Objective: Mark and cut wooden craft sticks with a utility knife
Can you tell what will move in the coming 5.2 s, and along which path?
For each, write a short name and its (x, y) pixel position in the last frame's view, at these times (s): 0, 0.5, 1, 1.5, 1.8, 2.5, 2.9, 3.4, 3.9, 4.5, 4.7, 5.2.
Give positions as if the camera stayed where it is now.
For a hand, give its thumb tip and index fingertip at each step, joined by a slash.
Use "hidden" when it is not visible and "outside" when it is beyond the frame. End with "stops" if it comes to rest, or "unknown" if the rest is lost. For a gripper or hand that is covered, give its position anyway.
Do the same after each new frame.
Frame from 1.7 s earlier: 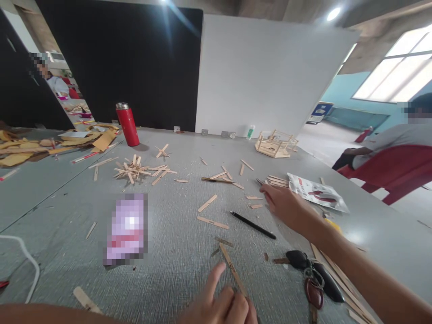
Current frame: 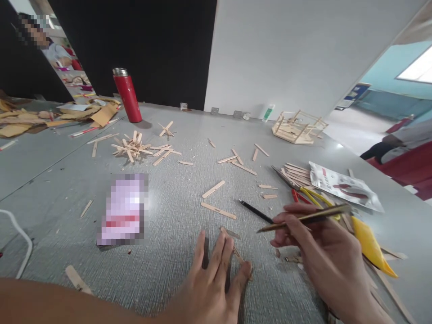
yellow and black utility knife: (307, 218) (287, 264) (285, 256) (283, 263) (281, 266) (287, 272) (287, 269) (283, 269) (278, 279) (287, 273) stops
left hand: outside/(247, 262) outside/(246, 260) outside/(246, 257) outside/(248, 259) outside/(248, 256) outside/(248, 258) outside/(247, 258) outside/(247, 257) outside/(246, 254) outside/(245, 258) (259, 323)/(245, 258) outside/(248, 257)
right hand: (286, 212)/(287, 209) (277, 250)/(273, 250) (244, 238)/(250, 259) (246, 238)/(260, 265) (243, 240)/(263, 267) (245, 239)/(262, 269) (247, 235)/(263, 265) (243, 237)/(261, 265) (248, 238)/(257, 271) (245, 237)/(259, 271) (249, 236)/(263, 273) (244, 240)/(258, 266)

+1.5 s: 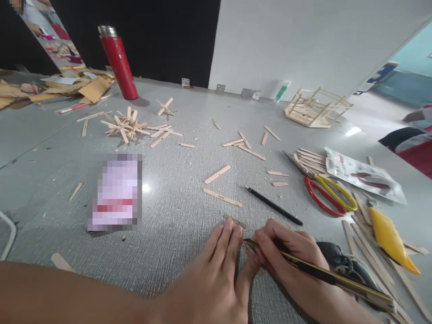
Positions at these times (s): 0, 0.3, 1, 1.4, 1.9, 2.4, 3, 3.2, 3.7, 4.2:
yellow and black utility knife: (320, 274) (320, 279) (328, 289) (330, 286) (326, 286) (331, 312) (331, 292) (331, 292) (325, 285) (354, 296)
left hand: (266, 323)/(256, 251) (264, 322)/(256, 248) (263, 323)/(255, 250) (262, 322)/(254, 249) outside/(255, 249) (262, 320)/(254, 246) (263, 321)/(252, 250) (266, 318)/(252, 250) outside/(255, 249) outside/(256, 249)
right hand: (254, 229)/(269, 259) (251, 231)/(273, 262) (253, 230)/(273, 263) (257, 226)/(273, 260) (252, 228)/(271, 260) (260, 230)/(268, 267) (254, 228)/(268, 266) (259, 227)/(274, 268) (252, 231)/(267, 260) (253, 238)/(259, 236)

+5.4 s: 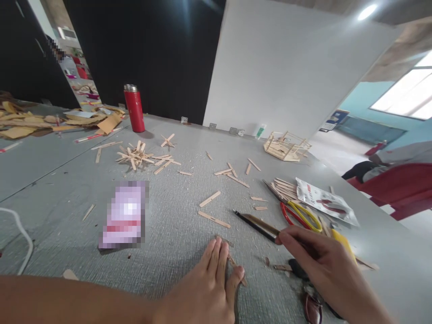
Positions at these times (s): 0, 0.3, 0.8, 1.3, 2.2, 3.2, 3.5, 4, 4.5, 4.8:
yellow and black utility knife: (276, 240) (275, 234) (274, 232) (271, 234) (309, 282) (281, 265) (286, 267) (280, 268) (278, 279) (280, 280)
left hand: (232, 292)/(238, 265) (236, 292)/(238, 267) (235, 293)/(238, 267) (233, 289)/(239, 266) outside/(247, 267) outside/(243, 267) outside/(243, 261) outside/(241, 260) outside/(240, 257) outside/(239, 259)

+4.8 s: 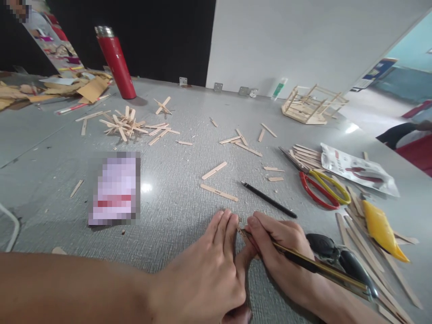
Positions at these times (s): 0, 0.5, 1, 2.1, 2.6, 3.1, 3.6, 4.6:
marked wooden craft stick: (243, 236) (243, 235) (243, 235) (257, 252) (241, 244) (245, 240) stops
yellow and black utility knife: (305, 263) (306, 273) (308, 267) (325, 256) (324, 268) (322, 262) (319, 263) (314, 263)
left hand: (250, 305)/(250, 236) (250, 299)/(246, 234) (251, 305)/(247, 237) (248, 284)/(249, 240) (238, 270)/(231, 242) (250, 289)/(251, 255) (250, 288)/(259, 253) (247, 293)/(263, 253)
right hand: (248, 218)/(265, 247) (248, 224)/(267, 249) (251, 223)/(269, 250) (262, 216)/(267, 228) (253, 229)/(260, 245) (253, 222)/(266, 254) (253, 221)/(269, 252) (250, 223)/(269, 252)

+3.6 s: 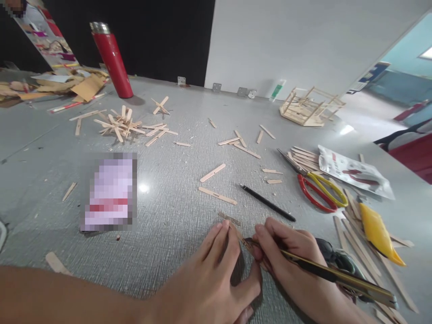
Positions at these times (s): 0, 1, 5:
marked wooden craft stick: (243, 241) (245, 243) (301, 256)
yellow and black utility knife: (319, 269) (313, 270) (387, 296)
left hand: (248, 295)/(258, 258) (246, 300)/(262, 258) (332, 277)/(280, 267)
right hand: (252, 225)/(268, 257) (249, 227)/(268, 257) (309, 220)/(276, 227)

